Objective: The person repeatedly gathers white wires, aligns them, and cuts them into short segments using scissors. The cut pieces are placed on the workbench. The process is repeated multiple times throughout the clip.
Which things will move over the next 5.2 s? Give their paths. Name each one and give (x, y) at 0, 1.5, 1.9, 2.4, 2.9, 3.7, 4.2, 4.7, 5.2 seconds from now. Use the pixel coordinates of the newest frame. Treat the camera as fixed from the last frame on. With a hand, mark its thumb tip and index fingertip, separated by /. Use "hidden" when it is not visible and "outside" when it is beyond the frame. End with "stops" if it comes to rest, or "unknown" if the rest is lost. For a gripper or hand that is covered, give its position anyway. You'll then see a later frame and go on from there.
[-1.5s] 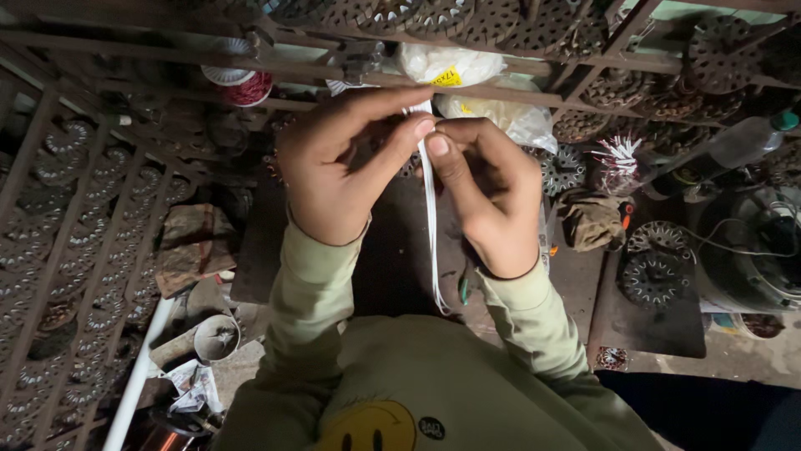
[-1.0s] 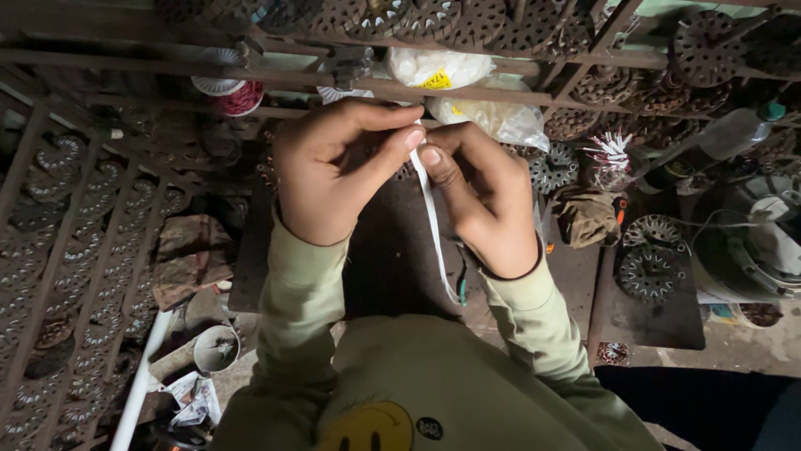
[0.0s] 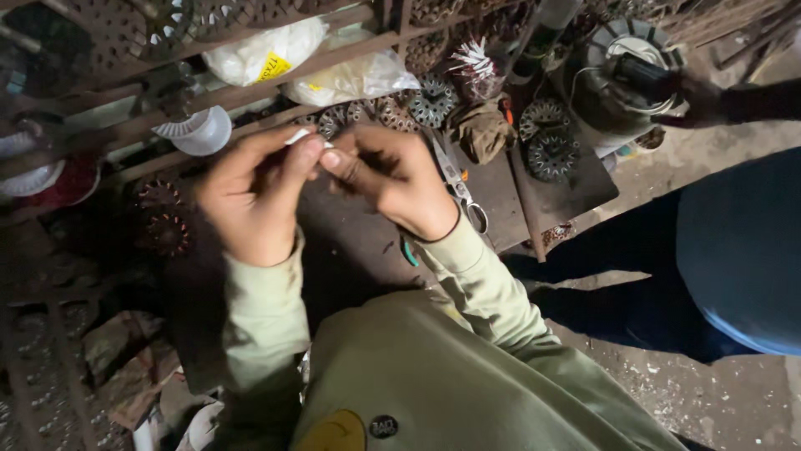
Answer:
bundle of long white wires: (315, 142) (295, 210) (303, 218) (306, 225) (321, 228) (327, 227) (335, 229) (333, 231) (365, 229)
large metal scissors: (456, 183) (441, 201) (455, 204) (339, 298) (281, 264) (286, 265) stops
left hand: (311, 147)/(301, 132) (230, 251)/(235, 245) (236, 251)/(237, 250) (245, 261)/(240, 260) (253, 255)/(255, 257) (261, 256)/(262, 258) stops
right hand: (330, 156)/(332, 171) (440, 255)/(454, 222) (444, 220)/(463, 223) (358, 286)/(363, 291) (285, 310)/(285, 317) (286, 305)/(277, 302) (285, 307)/(273, 299) (299, 312)/(289, 315) (295, 318)/(290, 317)

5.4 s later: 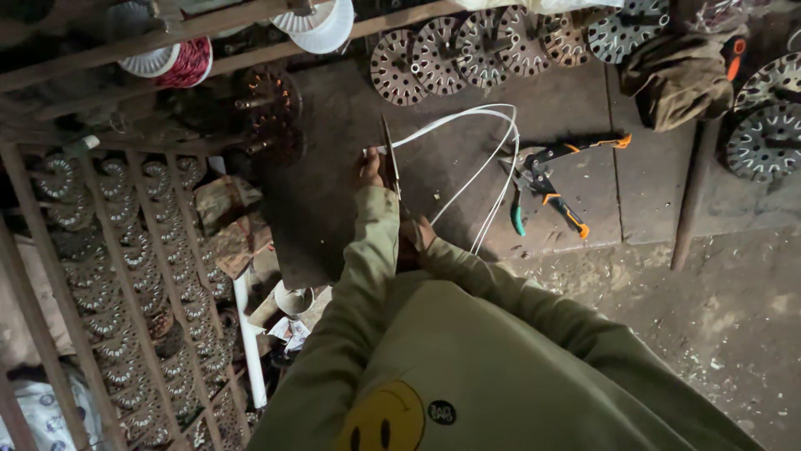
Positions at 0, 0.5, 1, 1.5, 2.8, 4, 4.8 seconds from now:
bundle of long white wires: (491, 140) (491, 138) (491, 137) (491, 132) (497, 114) (495, 116) (485, 106)
large metal scissors: (394, 173) (393, 171) (393, 171) (392, 170) (586, 181) (602, 152) (602, 152)
bunch of short white wire pieces: hidden hidden hidden hidden (367, 218) (355, 207) (355, 207)
left hand: (373, 150)/(374, 151) (370, 151)/(370, 151) (370, 150)/(375, 151) (370, 147)/(373, 151) (358, 215)/(355, 213) (360, 232)/(347, 226) (380, 254)/(372, 247)
right hand: (388, 213)/(382, 212) (388, 207)/(379, 209) (390, 210)/(379, 211) (396, 218)/(390, 216) (561, 194)/(564, 197) (486, 218)/(460, 208) (501, 200)/(477, 189)

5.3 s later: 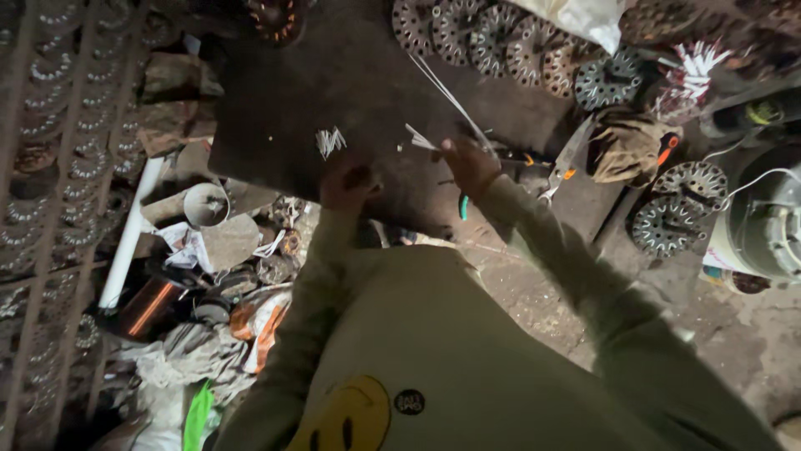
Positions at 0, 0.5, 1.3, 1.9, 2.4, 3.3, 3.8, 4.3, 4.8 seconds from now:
bundle of long white wires: (457, 115) (436, 133) (437, 142) (441, 155) (435, 159) (439, 140) (447, 173) (444, 188) (446, 167)
left hand: (377, 174)/(370, 163) (427, 107)/(419, 69) (426, 96)/(434, 49) (442, 109)/(456, 65) (432, 122)/(440, 82) (432, 127)/(439, 95) (442, 135)/(446, 95) (444, 143)/(448, 118) (439, 132)/(444, 111)
right hand: (438, 159)/(437, 162) (453, 138)/(449, 146) (454, 168)/(448, 175) (471, 156)/(457, 166) (454, 162)/(445, 169) (447, 164)/(453, 155) (450, 157)/(449, 152) (451, 163)/(445, 159) (486, 182)/(489, 203)

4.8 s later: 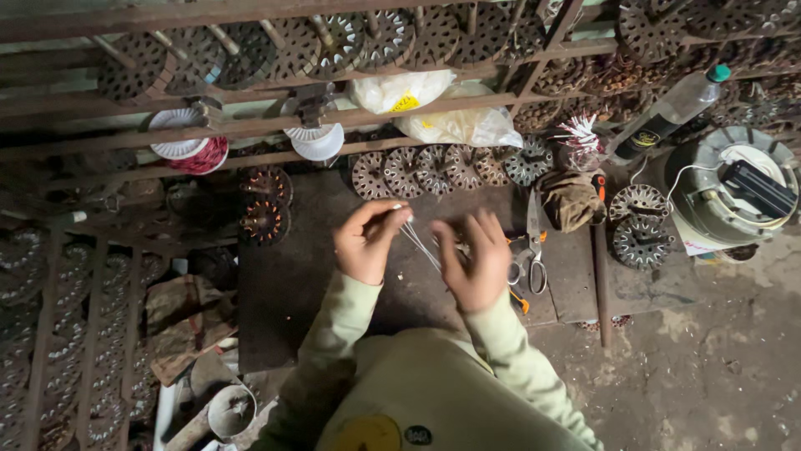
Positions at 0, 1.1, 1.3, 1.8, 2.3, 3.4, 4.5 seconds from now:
bundle of long white wires: (423, 248) (445, 253) (456, 251) (464, 281) (473, 293) (477, 247) (407, 225)
large metal scissors: (532, 248) (532, 248) (532, 248) (532, 248) (532, 248) (532, 248) (465, 313)
left hand: (403, 216)/(401, 204) (450, 199)/(447, 178) (464, 205)/(465, 179) (482, 226)/(484, 198) (491, 230)/(490, 209) (475, 234)/(474, 225) (342, 239)/(350, 239)
right hand: (440, 230)/(450, 243) (480, 224)/(481, 227) (489, 226)/(490, 229) (498, 246)/(495, 245) (498, 251)/(496, 248) (490, 246)/(490, 248) (476, 341)/(479, 330)

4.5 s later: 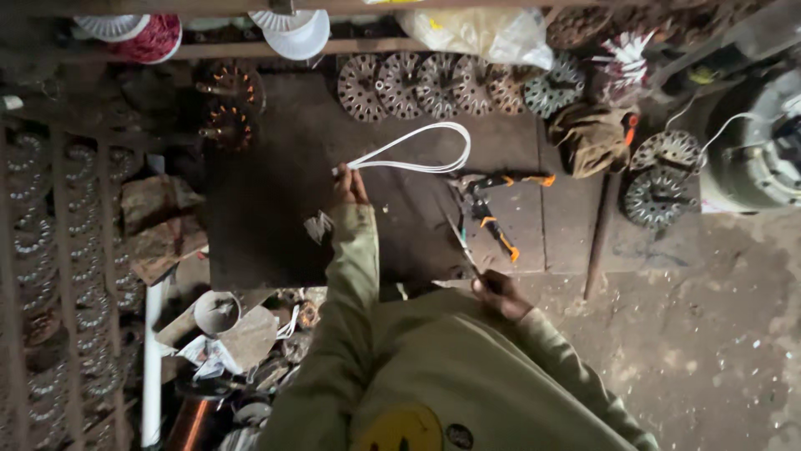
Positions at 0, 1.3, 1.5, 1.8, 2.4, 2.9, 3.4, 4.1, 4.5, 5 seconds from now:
bundle of long white wires: (413, 149) (452, 168) (452, 164) (453, 163) (471, 172) (475, 164) (478, 163) (471, 166) stops
large metal scissors: (467, 253) (407, 183) (407, 182) (411, 182) (407, 187) (408, 177) (410, 176) (393, 212) (398, 221) (398, 221)
left hand: (336, 161)/(346, 160) (392, 162)/(393, 170) (392, 166)/(393, 168) (392, 162)/(395, 170) (392, 161)/(396, 160) (394, 160)/(401, 167) (399, 156)/(405, 161) (340, 230)/(328, 225) (349, 231)/(331, 228) (343, 210)/(341, 204)
right hand: (474, 282)/(479, 270) (398, 231)/(396, 206) (404, 224)/(395, 209) (405, 233)/(398, 213) (400, 237)/(395, 223) (391, 221)/(386, 212) (402, 230)/(396, 222) (392, 258)/(410, 231) (419, 243)/(430, 229) (464, 238)/(508, 221)

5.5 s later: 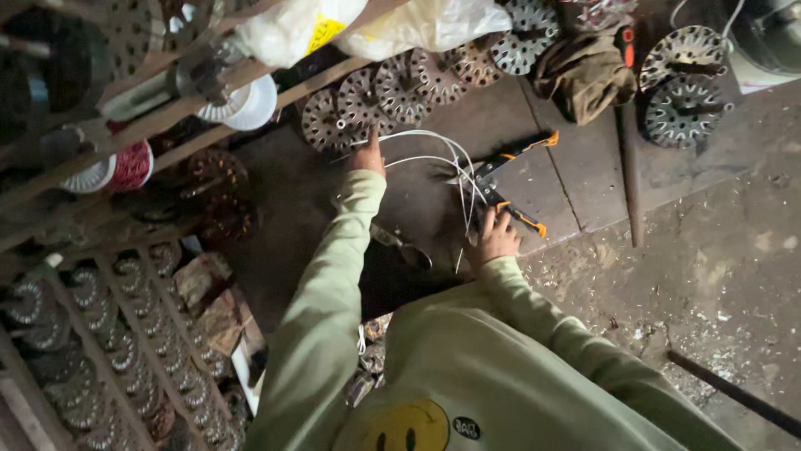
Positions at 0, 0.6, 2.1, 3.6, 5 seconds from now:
bundle of long white wires: (441, 153) (449, 157) (458, 220) (488, 268) (503, 304)
left hand: (384, 157)/(376, 123) (460, 233)/(457, 222) (468, 215)/(467, 204) (467, 221)/(461, 196) (472, 241)/(462, 223)
right hand: (461, 240)/(493, 208) (480, 218)/(486, 217) (494, 216)/(500, 200) (496, 241)/(479, 245) (494, 243)/(491, 238)

